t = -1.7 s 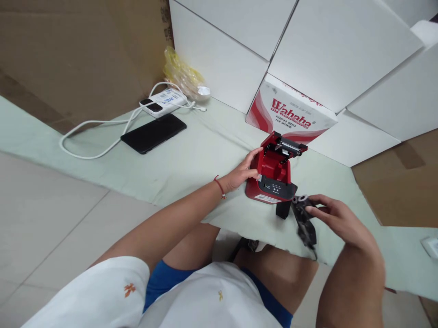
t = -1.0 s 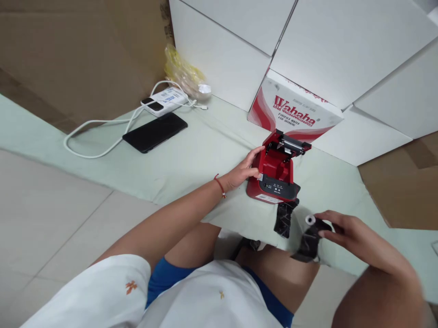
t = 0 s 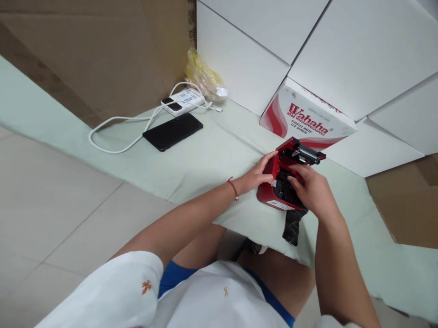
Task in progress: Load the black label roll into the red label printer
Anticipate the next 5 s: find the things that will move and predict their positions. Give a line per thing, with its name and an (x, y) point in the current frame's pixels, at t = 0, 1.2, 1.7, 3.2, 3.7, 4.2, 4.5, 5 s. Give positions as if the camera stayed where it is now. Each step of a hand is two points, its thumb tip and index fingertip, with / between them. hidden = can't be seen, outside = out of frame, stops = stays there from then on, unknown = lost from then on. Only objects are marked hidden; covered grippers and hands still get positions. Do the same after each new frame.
red label printer with black lid: (282, 179) (293, 184) (290, 182) (286, 179) stops
black label roll: (294, 220) (294, 220) (294, 220) (294, 220) (297, 216) (295, 190) (293, 174) (286, 174)
black label roll: (287, 176) hidden hidden (330, 221) (312, 216) stops
left hand: (274, 182)/(280, 152) (284, 172)/(287, 177) (278, 189)/(283, 179) (273, 181)/(280, 154) stops
right hand: (290, 177)/(286, 169) (284, 220)/(289, 196) (282, 219)/(286, 197) (330, 223)/(326, 219) (301, 210)/(297, 201) unknown

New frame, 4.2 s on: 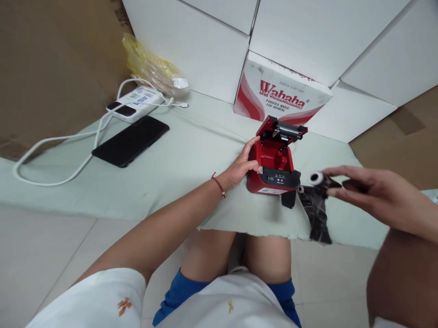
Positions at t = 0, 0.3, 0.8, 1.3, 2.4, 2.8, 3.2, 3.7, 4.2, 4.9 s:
black label roll: (284, 172) (279, 156) (272, 158) (272, 160) hidden hidden (272, 161) (270, 159) (278, 176) (289, 202)
black label roll: (307, 193) (307, 193) (307, 193) (307, 193) (307, 193) (307, 193) (307, 193) (307, 193) (307, 193) (326, 208)
left hand: (259, 168)/(261, 138) (259, 169)/(259, 137) (259, 169)/(260, 138) (259, 169)/(260, 138) (263, 167)/(266, 167) (262, 170)/(260, 131) (259, 170)/(254, 132) (258, 166)/(260, 137) stops

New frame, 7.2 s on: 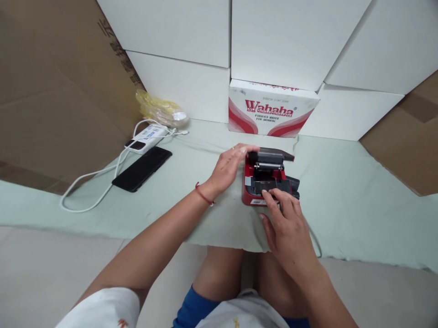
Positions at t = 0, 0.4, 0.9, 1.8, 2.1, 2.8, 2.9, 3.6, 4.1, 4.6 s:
black label roll: (288, 212) (288, 212) (288, 212) (288, 212) (288, 212) (288, 212) (290, 205) (262, 169) (251, 173) (257, 171)
black label roll: hidden hidden hidden (263, 168) (320, 179) (307, 198) (311, 204) stops
left hand: (247, 147)/(261, 151) (247, 175)/(256, 180) (248, 182)/(245, 145) (248, 181)/(249, 150) (247, 180)/(249, 150) (247, 180)/(249, 150) (248, 180)/(249, 150) (248, 180)/(246, 147) (249, 179)/(248, 148) (248, 163)/(245, 140)
right hand: (268, 213)/(260, 191) (267, 213)/(261, 191) (266, 214)/(260, 191) (263, 172)/(262, 167) (308, 187)/(307, 180) (294, 201)/(289, 193) (297, 207)/(291, 201) (267, 171)/(265, 165) (261, 190)/(258, 178) (260, 210)/(254, 185)

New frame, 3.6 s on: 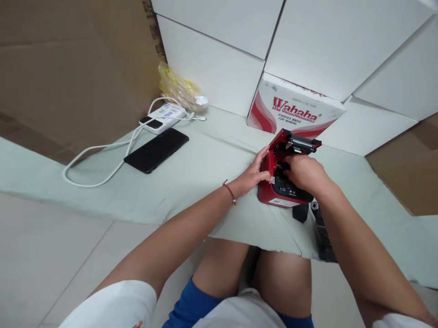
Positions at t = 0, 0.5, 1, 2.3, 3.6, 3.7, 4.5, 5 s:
black label roll: (283, 169) (283, 172) (290, 172) hidden (330, 205) (320, 205) (301, 215) (301, 215)
black label roll: (318, 210) (318, 210) (318, 210) (318, 210) (318, 210) (318, 210) (332, 218) (285, 166)
left hand: (273, 178)/(271, 145) (274, 178)/(273, 146) (275, 161)/(272, 138) (273, 181)/(270, 143) (272, 176)/(274, 146) stops
right hand: (287, 172)/(284, 166) (291, 191)/(287, 179) (285, 210)/(285, 185) (286, 214)/(286, 186) (333, 210)/(324, 203) (320, 207)/(312, 201) (333, 220)/(323, 212) (287, 170)/(279, 162)

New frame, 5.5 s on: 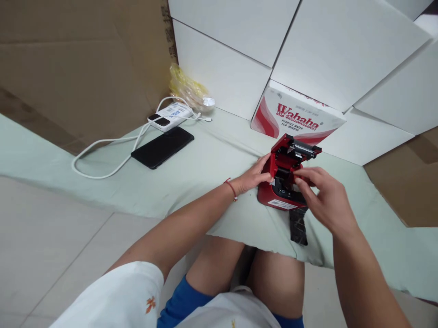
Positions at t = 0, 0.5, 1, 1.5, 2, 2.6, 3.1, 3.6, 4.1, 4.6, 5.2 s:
red label printer with black lid: (285, 177) (285, 176) (295, 183) (289, 181) (287, 176) stops
black label roll: (297, 218) (297, 218) (297, 218) (297, 218) (297, 218) (297, 218) (297, 218) (302, 213) (294, 170) (285, 171) (286, 174)
black label roll: (285, 174) (286, 173) (285, 173) (285, 173) (284, 174) (283, 169) (330, 209) (316, 211) stops
left hand: (274, 179)/(277, 152) (272, 171)/(273, 149) (283, 155)/(288, 165) (271, 182)/(277, 146) (271, 181)/(268, 146) (272, 179)/(273, 150) stops
right hand: (294, 180)/(288, 173) (286, 211)/(284, 189) (286, 213)/(286, 192) (286, 213)/(287, 193) (290, 210)/(287, 194) (286, 175)/(285, 170) (330, 210)/(328, 210) (306, 212)/(298, 203) (300, 177)/(295, 165) (288, 174)/(285, 165) (281, 214)/(287, 191)

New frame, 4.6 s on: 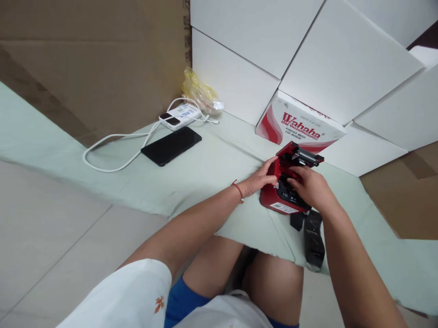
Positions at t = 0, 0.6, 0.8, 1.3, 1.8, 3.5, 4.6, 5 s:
red label printer with black lid: (285, 181) (288, 180) (287, 181) (296, 187) (293, 187) (287, 182) stops
black label roll: (289, 177) (289, 180) (290, 179) hidden hidden hidden (299, 223) (299, 223)
black label roll: (313, 219) (313, 219) (313, 219) (313, 219) (313, 219) (313, 219) (307, 182) (286, 175)
left hand: (277, 183)/(278, 158) (277, 183)/(279, 158) (277, 177)/(277, 152) (289, 162)/(294, 158) (277, 188)/(285, 163) (275, 184)/(280, 159) stops
right hand: (291, 180)/(288, 171) (283, 218)/(290, 196) stops

